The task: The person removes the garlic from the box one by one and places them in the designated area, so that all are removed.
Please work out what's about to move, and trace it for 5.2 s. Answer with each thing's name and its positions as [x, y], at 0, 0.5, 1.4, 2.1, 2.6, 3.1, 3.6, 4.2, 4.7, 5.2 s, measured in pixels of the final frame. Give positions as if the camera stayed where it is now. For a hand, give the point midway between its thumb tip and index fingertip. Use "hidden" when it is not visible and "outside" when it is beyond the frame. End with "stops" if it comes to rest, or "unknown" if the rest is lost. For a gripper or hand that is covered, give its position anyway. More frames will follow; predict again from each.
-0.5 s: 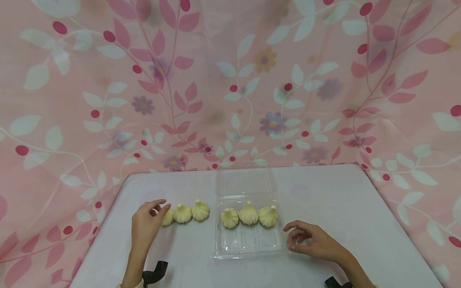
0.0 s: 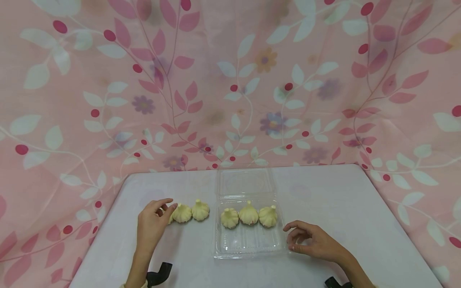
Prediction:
left hand: [172, 205] [181, 205] [196, 207] [207, 209] [214, 209] [219, 210] [222, 212] [225, 212] stops

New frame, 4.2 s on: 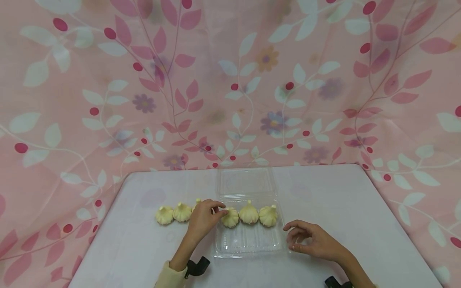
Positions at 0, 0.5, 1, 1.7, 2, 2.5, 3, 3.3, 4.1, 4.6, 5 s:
garlic bulb: [230, 218] [230, 218] [230, 218] [231, 217] [230, 217] [229, 213] [227, 209] [226, 208] [217, 209] [211, 209] [207, 211]
left hand: [225, 211] [226, 212] [226, 212] [226, 211] [225, 211] [223, 208] [221, 204] [218, 204] [208, 204] [203, 205] [199, 208]

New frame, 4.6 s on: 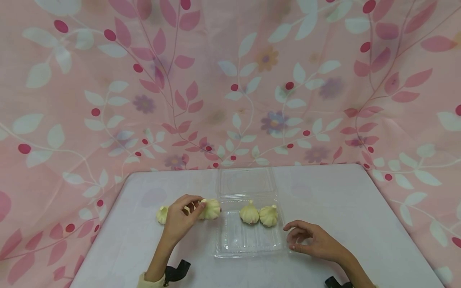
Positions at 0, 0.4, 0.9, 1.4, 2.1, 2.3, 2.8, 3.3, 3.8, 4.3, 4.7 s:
garlic bulb: [211, 209] [207, 211] [205, 214] [203, 219] [198, 225] [197, 227] stops
left hand: [203, 205] [199, 208] [197, 211] [196, 215] [192, 219] stops

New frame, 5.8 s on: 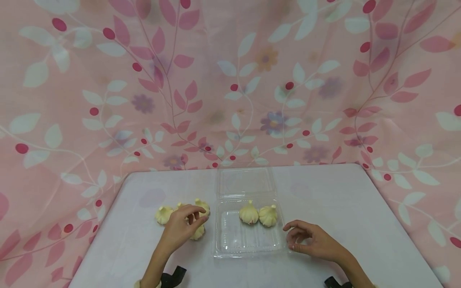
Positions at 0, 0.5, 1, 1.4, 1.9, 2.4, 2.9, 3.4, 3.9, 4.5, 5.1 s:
left hand: [205, 218] [210, 215] [217, 214] [220, 210] [226, 207] [230, 206] [238, 207] [244, 206] [249, 203] stops

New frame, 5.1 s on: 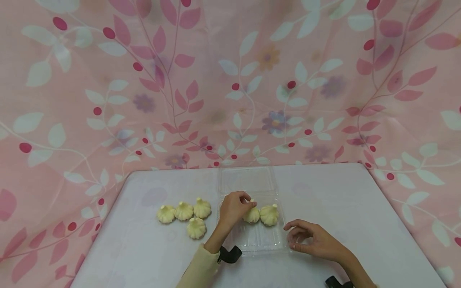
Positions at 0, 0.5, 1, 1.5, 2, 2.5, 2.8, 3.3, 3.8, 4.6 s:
garlic bulb: [251, 214] [251, 214] [251, 214] [248, 215] [243, 214] [236, 212] [233, 211] [225, 209] [216, 209] [197, 208]
left hand: [252, 204] [251, 204] [251, 205] [248, 205] [242, 205] [234, 204] [231, 203] [222, 203] [212, 202] [193, 201]

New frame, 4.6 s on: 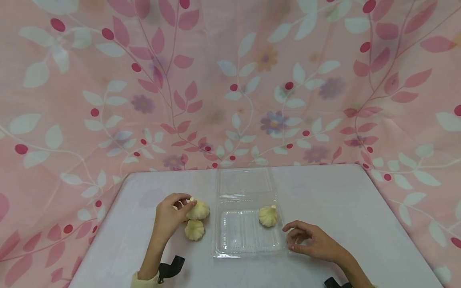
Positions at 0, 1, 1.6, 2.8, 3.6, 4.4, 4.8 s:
garlic bulb: [195, 210] [182, 210] [178, 216] [176, 229] stops
left hand: [191, 203] [176, 204] [172, 210] [173, 223] [172, 221] [199, 214] [216, 211]

